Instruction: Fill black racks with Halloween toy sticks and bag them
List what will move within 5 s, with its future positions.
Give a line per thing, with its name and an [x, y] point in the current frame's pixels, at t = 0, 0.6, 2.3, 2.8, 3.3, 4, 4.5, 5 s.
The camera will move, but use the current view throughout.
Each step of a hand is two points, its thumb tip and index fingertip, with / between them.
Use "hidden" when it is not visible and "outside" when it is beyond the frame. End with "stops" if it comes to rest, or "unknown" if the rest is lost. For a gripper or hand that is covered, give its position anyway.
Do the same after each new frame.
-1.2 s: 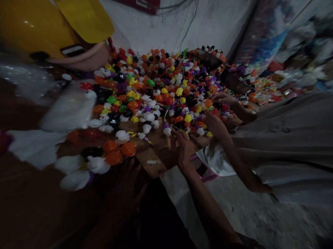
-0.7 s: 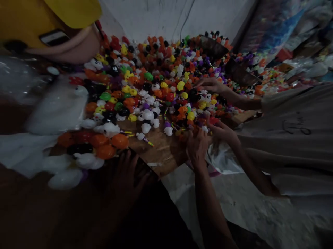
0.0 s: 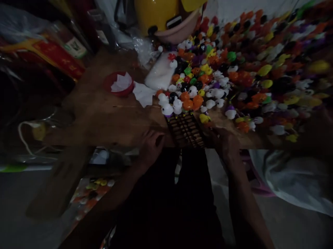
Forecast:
black plastic rack: [185, 130] [174, 133] [194, 131] [191, 130] [188, 128] [188, 130] [179, 129] [179, 131]
yellow-headed toy stick: [204, 119] [185, 113] [170, 121] [175, 117] stops
orange pumpkin stick with green collar: hidden hidden hidden hidden [245, 88] [200, 114] [186, 106] [182, 110]
left hand: [164, 136]/[166, 134] [171, 129]/[171, 125] unknown
right hand: [211, 130]/[210, 129] [176, 126]/[177, 126] [169, 131]/[168, 130] [254, 113]/[251, 105] [239, 100]/[243, 94] [209, 130]/[205, 131] [181, 120]/[180, 120] [180, 121]/[180, 124]

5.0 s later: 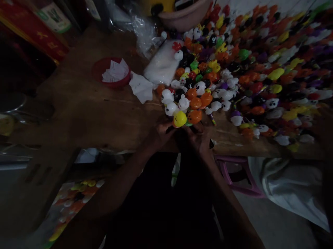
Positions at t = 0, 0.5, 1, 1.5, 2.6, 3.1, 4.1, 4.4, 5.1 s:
black plastic rack: [183, 137] [187, 132] [202, 130] [206, 133] [204, 130] [204, 136] hidden hidden hidden
orange pumpkin stick with green collar: [195, 116] [196, 112] [200, 118] [199, 122] stops
white toy stick with purple collar: [237, 119] [237, 119] [237, 119] [237, 119] [241, 112] [192, 109] [181, 114] hidden hidden
left hand: [177, 128]/[180, 125] [178, 129]/[180, 123] [175, 130]/[174, 129] [189, 124]/[196, 114] [197, 132]/[197, 123] [198, 133]/[197, 125] [195, 135]/[196, 128] [196, 135]/[195, 129] [195, 133]/[194, 126]
right hand: [184, 124]/[184, 127] [187, 127]/[184, 130] [186, 127]/[180, 130] [182, 128]/[179, 128] [252, 97]/[257, 102] [197, 108]/[196, 105] [188, 112]/[186, 116] unknown

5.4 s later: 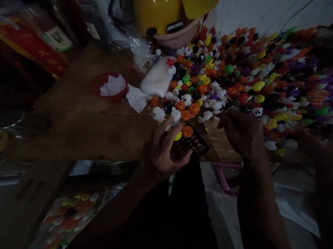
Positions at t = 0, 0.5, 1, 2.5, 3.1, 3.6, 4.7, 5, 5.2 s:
black plastic rack: [190, 144] [190, 144] [190, 144] [190, 144] [190, 144] [190, 144] [190, 144] [190, 144] [177, 144]
white ghost toy stick: hidden hidden hidden [201, 131] [205, 139] [192, 122] hidden hidden hidden
left hand: [190, 145]/[183, 124] [185, 127]/[193, 111] [181, 129]/[192, 117] [214, 151]/[205, 138] [205, 146]/[206, 130] [178, 124]/[185, 117] [176, 130]/[175, 117] [179, 125]/[179, 110] [179, 122]/[183, 114]
right hand: [216, 117]/[211, 123] [242, 132]/[239, 126] [218, 120]/[219, 113] [215, 144]/[211, 144] [199, 144]/[195, 139] [185, 124]/[183, 125] [181, 124]/[178, 122] [182, 121]/[178, 123] [178, 122]/[174, 122]

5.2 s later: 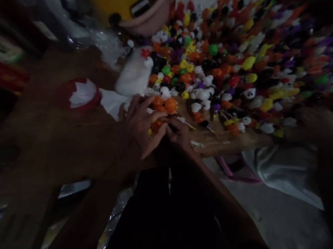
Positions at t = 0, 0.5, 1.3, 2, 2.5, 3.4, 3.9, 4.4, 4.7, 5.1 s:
black plastic rack: [166, 147] [174, 148] [163, 146] [179, 147] [180, 138] [175, 145] [171, 144] [177, 144] [175, 142] [173, 150]
orange pumpkin toy stick: [198, 117] [198, 117] [174, 115] stops
black toy stick with purple collar: hidden hidden hidden hidden hidden [214, 116] [195, 111] [186, 114] [181, 116] [176, 115]
left hand: [162, 123]/[166, 114] [162, 118]/[164, 113] [163, 115]/[164, 112] [177, 120]/[179, 99] [172, 113]/[172, 99] [174, 112]/[175, 99] [168, 113]/[175, 105] [157, 90]/[167, 85] [165, 109]/[174, 100] [183, 120]/[184, 106]
right hand: [162, 123]/[159, 124] [209, 129]/[205, 127] [167, 127]/[166, 127] [195, 119]/[190, 118] [218, 109]/[222, 106] [203, 126]/[204, 124] [178, 119]/[177, 118] unknown

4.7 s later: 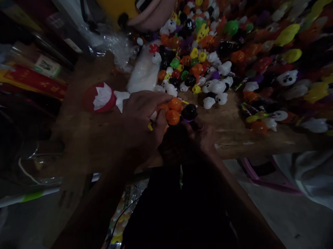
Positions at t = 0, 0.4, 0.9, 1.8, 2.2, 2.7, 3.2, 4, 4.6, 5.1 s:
black plastic rack: [176, 144] [178, 151] [184, 148] [178, 148] [176, 149] [174, 154] [172, 154] [145, 151] [165, 145] [174, 148]
black toy stick with purple collar: [189, 113] [185, 113] hidden hidden hidden hidden hidden [177, 116] stops
small white-headed toy stick: hidden hidden hidden [195, 111] [174, 114] hidden hidden hidden hidden hidden
left hand: [164, 108]/[174, 98] [188, 119]/[190, 103] [184, 126]/[191, 118] [174, 139]/[184, 131] [175, 138]/[184, 128] [172, 134]/[178, 129] [171, 134]/[178, 128] [119, 105]/[120, 86] [162, 128]/[149, 100] [171, 122]/[172, 94]
right hand: [182, 120]/[182, 124] [180, 124]/[180, 127] [285, 118]/[269, 113] [208, 102]/[208, 99] [179, 115]/[176, 111] [155, 116]/[154, 117] [158, 116]/[164, 121] [198, 104]/[189, 95] [177, 127]/[185, 108] [179, 124]/[176, 122]

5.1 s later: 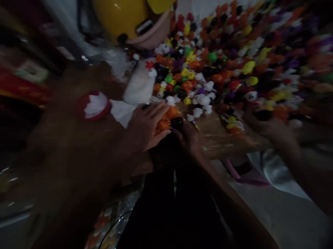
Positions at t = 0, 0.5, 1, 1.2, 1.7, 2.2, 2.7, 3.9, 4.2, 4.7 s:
black plastic rack: [169, 151] [170, 148] [174, 146] [172, 147] [171, 147] [169, 153] [176, 149] [174, 139] [170, 141] [173, 142]
white toy stick with yellow collar: hidden hidden hidden hidden [212, 117] [187, 128] [193, 128] [152, 139] stops
left hand: [165, 127]/[167, 104] [161, 158]/[162, 147] [169, 154]/[167, 144] [165, 153]/[165, 146] [163, 154]/[164, 146] [162, 156]/[164, 150] [161, 137]/[161, 123] [154, 151]/[156, 146] [160, 149]/[157, 145] [159, 150]/[156, 147]
right hand: [171, 130]/[169, 128] [230, 139]/[231, 130] [215, 125]/[211, 120] [224, 118]/[216, 115] [210, 124]/[208, 110] [193, 144]/[192, 132] [198, 141]/[200, 140] [152, 151]/[153, 151] [217, 129]/[212, 123] [211, 130]/[206, 125]

